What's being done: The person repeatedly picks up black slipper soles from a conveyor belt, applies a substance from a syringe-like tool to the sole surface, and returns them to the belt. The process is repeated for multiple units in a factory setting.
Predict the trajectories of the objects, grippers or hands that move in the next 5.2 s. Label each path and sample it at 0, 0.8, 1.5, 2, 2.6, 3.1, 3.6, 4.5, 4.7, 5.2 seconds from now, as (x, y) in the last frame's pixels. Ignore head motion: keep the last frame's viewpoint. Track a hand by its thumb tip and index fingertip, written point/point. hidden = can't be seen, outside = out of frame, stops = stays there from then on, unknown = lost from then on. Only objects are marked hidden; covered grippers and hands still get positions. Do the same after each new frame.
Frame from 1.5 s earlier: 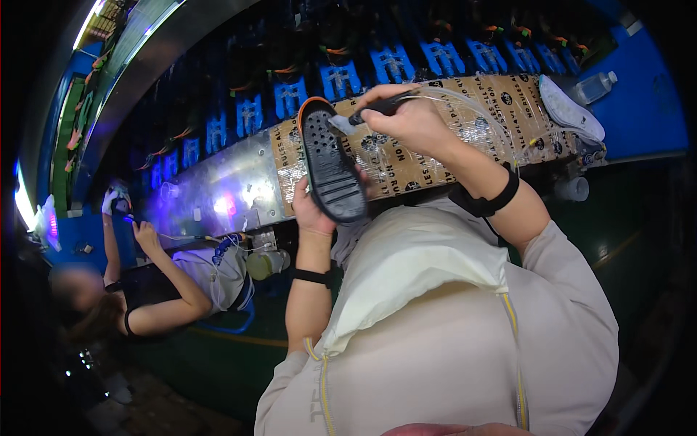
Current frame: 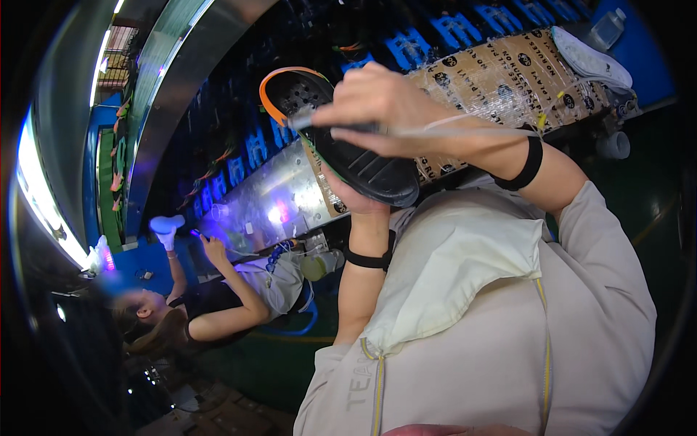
black glue brush with clear tube: (343, 123) (363, 159) (406, 198) (390, 175) (375, 177) (359, 90) (378, 87) (423, 89) (430, 95) (431, 102)
black sole with orange-green trim: (338, 140) (273, 134) (284, 116) (326, 106) (341, 97) (343, 127) (331, 124) (140, 12) outside outside
left hand: (313, 160)/(338, 119) (260, 170)/(292, 110) (227, 153)/(302, 90) (266, 103)/(300, 88) (281, 101)/(310, 91) (301, 135)/(342, 117) (301, 145)/(320, 117) (119, 59)/(155, 1) (141, 43)/(182, 7) (136, 139)/(125, 146)
right hand: (339, 137)/(325, 125) (372, 204)/(356, 198) (406, 218)/(376, 214) (386, 190)/(358, 185) (371, 191)/(344, 185) (357, 104)/(336, 92) (362, 98)/(363, 94) (419, 94)/(414, 81) (423, 100)/(417, 87) (428, 108)/(422, 94)

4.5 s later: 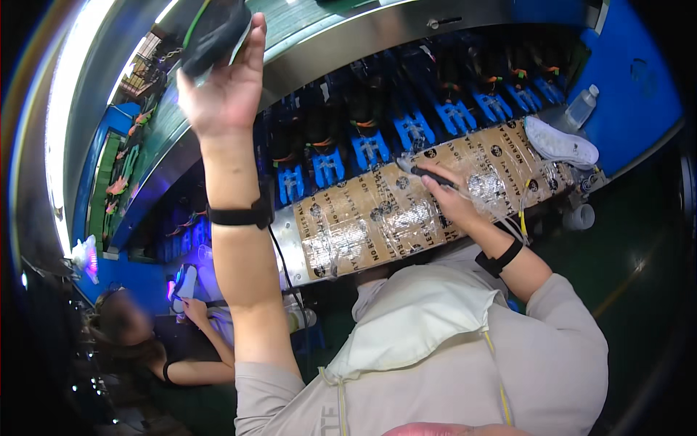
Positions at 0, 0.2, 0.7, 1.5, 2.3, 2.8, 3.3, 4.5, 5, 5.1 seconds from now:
black glue brush with clear tube: (429, 175) (432, 180) (430, 186) (428, 194) (432, 175) (370, 184) (375, 219) (355, 220) (358, 257) (352, 226)
black sole with orange-green trim: (216, 31) (269, 19) (269, 19) (269, 19) (269, 19) hidden hidden hidden hidden hidden
black sole with orange-green trim: hidden hidden (130, 153) (133, 161) (240, 207) (355, 227) (350, 215) (327, 214) (287, 206) (281, 204)
left hand: (190, 67)/(242, 29) (224, 65)/(264, 51) (153, 152)/(140, 154) (134, 173)/(131, 173) (227, 203)/(236, 188) (312, 221)/(342, 193) (308, 210)/(336, 187) (281, 211)/(305, 180) (241, 207)/(284, 170) (234, 205)/(279, 166)
right hand: (426, 179)/(422, 168) (427, 184)/(423, 173) (428, 191)/(424, 179) (425, 199)/(422, 187) (424, 177)/(422, 171) (358, 190)/(352, 186) (370, 231)/(362, 220) (352, 237)/(340, 224) (355, 268)/(337, 257) (348, 242)/(332, 228)

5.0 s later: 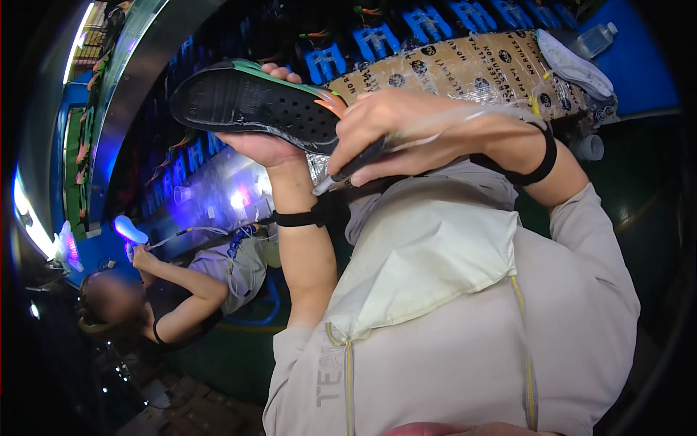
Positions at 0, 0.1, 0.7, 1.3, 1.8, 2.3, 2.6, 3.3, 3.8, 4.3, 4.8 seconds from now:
black glue brush with clear tube: (362, 159) (351, 118) (355, 103) (368, 125) (411, 68) (354, 60) (341, 109) (309, 91) (325, 144) (324, 133) (329, 142)
black sole with orange-green trim: (261, 107) (255, 106) (284, 54) (348, 43) (292, 135) (342, 118) (339, 112) (309, 118) (296, 113) (272, 110) (234, 117)
left hand: (205, 121)/(256, 65) (196, 121)/(248, 60) (186, 43)/outside outside/(347, 6) (230, 153)/(280, 119) (316, 135)/(361, 109) (315, 133)/(341, 105) (283, 137)/(314, 95) (279, 140)/(307, 99) (257, 137)/(283, 101) (216, 155)/(254, 93)
right hand: (358, 175)/(334, 162) (346, 140)/(324, 123) (357, 128)/(331, 115) (362, 134)/(329, 129) (399, 78)/(389, 71) (336, 71)/(334, 63) (329, 115)/(326, 104) (304, 114)/(284, 92) (312, 157)/(292, 153) (315, 150)/(294, 139) (332, 179)/(307, 173)

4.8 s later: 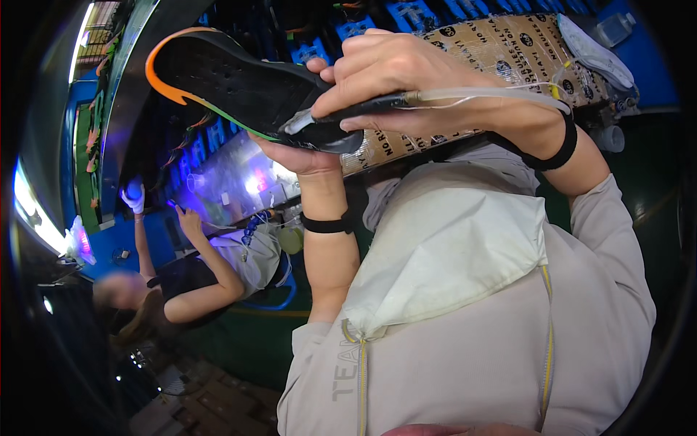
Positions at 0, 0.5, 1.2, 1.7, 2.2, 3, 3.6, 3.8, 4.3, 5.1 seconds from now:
black glue brush with clear tube: (354, 109) (387, 139) (417, 125) (387, 92) (386, 118) (368, 104) (391, 59) (402, 67) (453, 45) (451, 57)
black sole with orange-green trim: (253, 90) (220, 78) (324, 52) (321, 47) (311, 50) (317, 72) (292, 75) (298, 77) (288, 75) hidden
left hand: (233, 130)/(273, 65) (196, 129)/(265, 43) (273, 37)/(314, 22) (262, 31)/(317, 12) (257, 36)/(335, 22) (283, 95)/(318, 67) (294, 99)/(301, 75) (300, 100)/(301, 77) (220, 108)/(305, 68) outside
right hand: (357, 149)/(329, 141) (389, 178)/(355, 169) (405, 133)/(380, 130) (384, 116)/(351, 101) (380, 143)/(352, 129) (362, 113)/(342, 98) (376, 67)/(375, 65) (386, 71)/(386, 69) (448, 50)/(445, 36) (446, 60)/(442, 45)

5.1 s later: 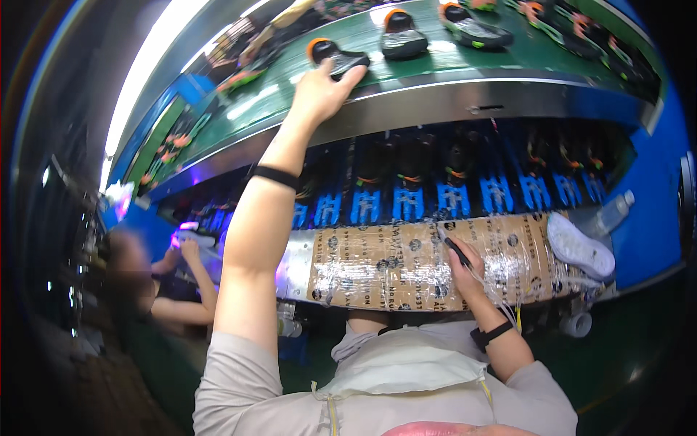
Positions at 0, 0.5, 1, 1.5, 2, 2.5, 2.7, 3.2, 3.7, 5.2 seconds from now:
black glue brush with clear tube: (456, 251) (465, 249) (466, 227) (461, 213) (459, 220) (458, 221) (455, 222) (457, 219) (453, 223) (456, 225)
black sole with orange-green trim: (339, 60) (363, 50) stops
left hand: (362, 72)/(328, 59) (362, 138)/(346, 112) (413, 325)/(406, 316) (420, 319)/(412, 312) (446, 321)/(444, 319) (450, 325)/(449, 320) (444, 345)/(446, 337) (462, 327)/(464, 324) (453, 353)/(461, 350) (414, 345)/(416, 341)
right hand: (452, 252)/(454, 240) (461, 251)/(461, 241) (459, 228)/(458, 217) (450, 215)/(448, 205) (452, 222)/(450, 211) (450, 223)/(449, 212) (449, 222)/(448, 211) (449, 218)/(448, 207) (448, 224)/(446, 214) (447, 223)/(446, 213)

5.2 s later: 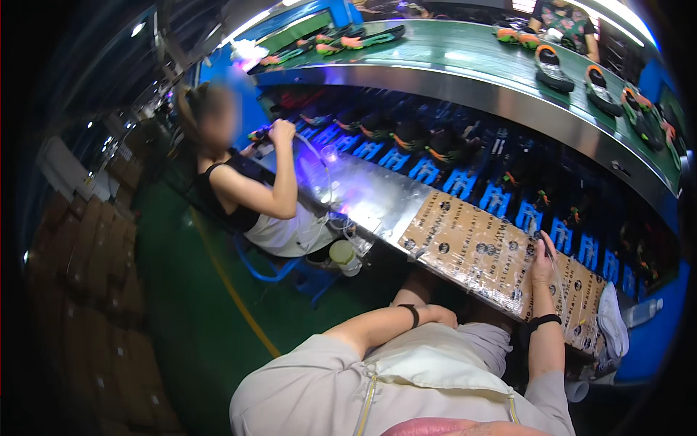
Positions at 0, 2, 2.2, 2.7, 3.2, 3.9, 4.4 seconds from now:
black glue brush with clear tube: (544, 246) (541, 247) (543, 246) (500, 242) (477, 218) (484, 212) (466, 232)
black sole with orange-green trim: (374, 38) (368, 39) (382, 62) (439, 238) (448, 252) (452, 251) (439, 241)
left hand: (449, 336)/(450, 334) (376, 48)/(364, 42) (384, 76)/(377, 71) (424, 223)/(454, 223) (425, 224)/(460, 228) (427, 219)/(460, 222) (416, 213)/(450, 212)
right hand: (540, 241)/(541, 233) (538, 244)/(540, 238) (537, 241)/(537, 237) (495, 240)/(493, 232) (469, 216)/(465, 211) (469, 213)/(467, 203) (460, 238)/(453, 226)

